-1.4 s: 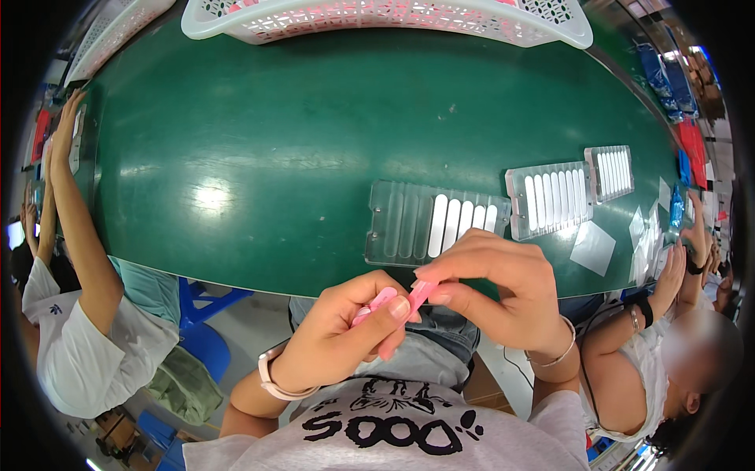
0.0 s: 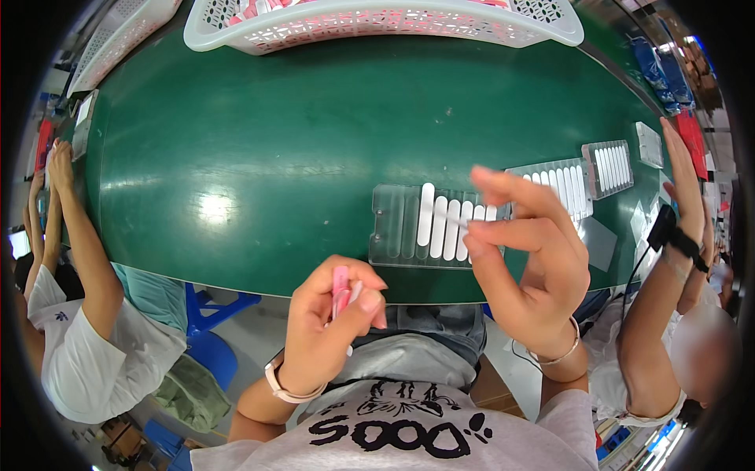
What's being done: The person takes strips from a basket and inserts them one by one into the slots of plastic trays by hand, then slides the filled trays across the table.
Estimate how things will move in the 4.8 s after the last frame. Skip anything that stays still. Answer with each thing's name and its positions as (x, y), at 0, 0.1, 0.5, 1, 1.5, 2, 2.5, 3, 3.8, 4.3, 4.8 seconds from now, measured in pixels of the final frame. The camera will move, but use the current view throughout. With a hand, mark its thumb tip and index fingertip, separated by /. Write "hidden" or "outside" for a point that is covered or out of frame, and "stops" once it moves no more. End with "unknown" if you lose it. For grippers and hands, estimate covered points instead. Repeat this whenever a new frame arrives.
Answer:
clear slotted plastic tray: (439, 227) (439, 227) (439, 227) (439, 227) (439, 227) (439, 227) (439, 227) (439, 227) (431, 224) (469, 212) (540, 196)
clear slotted plastic tray: (554, 188) (554, 188) (554, 188) (554, 188) (554, 188) (554, 188) (554, 188) (554, 188) (554, 188) (567, 221) (606, 190)
bunch of pink and white strips: (343, 297) (331, 301) (323, 289) (338, 288) (315, 285) (317, 291) (317, 284) hidden hidden (390, 226) (481, 192)
pink and white strip: (426, 214) (426, 214) (426, 214) (424, 226) (423, 224) (423, 224) (423, 224) (423, 224) (417, 222) (454, 212) (537, 194)
pink and white strip: (455, 219) (431, 210) (409, 228) (410, 230) (407, 234) (407, 234) (407, 234) (407, 234) (401, 221) (438, 211) (527, 191)
pink and white strip: hidden hidden hidden hidden (396, 304) (388, 314) (384, 226) (398, 226) (384, 218) (420, 210) (516, 188)
left hand: (374, 298)/(382, 286) (351, 300)/(363, 280) (329, 273)/(351, 254) (336, 280)/(346, 239) (328, 265)/(337, 239) (362, 290)/(347, 258) (353, 267)/(355, 246) (357, 268)/(368, 228) (367, 283)/(383, 225) (424, 261)/(409, 163) (500, 234)/(498, 143)
right hand: (460, 249)/(462, 236) (452, 249)/(451, 240) (419, 279)/(421, 252) (420, 293)/(419, 257) (415, 334)/(416, 345) (410, 342)/(408, 339) (411, 280)/(406, 251) (392, 283)/(408, 254) (495, 253)/(492, 174) (557, 259)/(571, 187) (531, 254)/(552, 203)

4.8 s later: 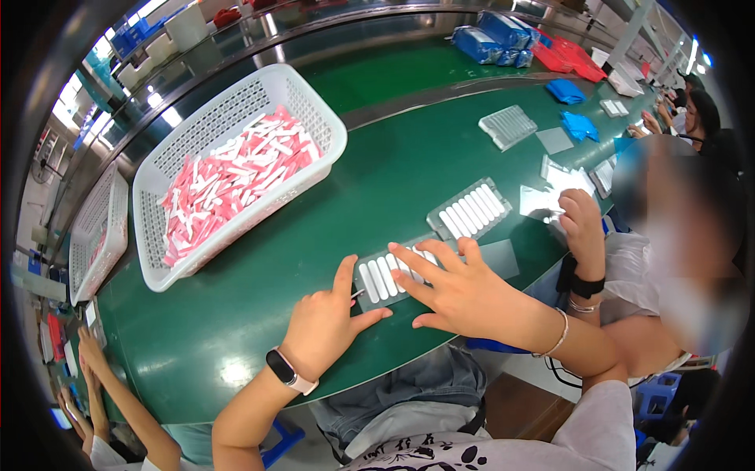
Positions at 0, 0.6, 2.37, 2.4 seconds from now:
clear slotted plastic tray: (508, 127) (483, 115) (346, 347) (346, 347)
bunch of pink and white strips: (354, 298) (269, 342) (273, 367) (269, 370)
left hand: (386, 316)/(348, 257) (250, 305)/(273, 318) (243, 349)/(277, 349) (240, 350)/(274, 352)
right hand: (425, 313)/(409, 271) (502, 134)/(485, 102) (361, 391)/(361, 379) (365, 387)/(363, 377)

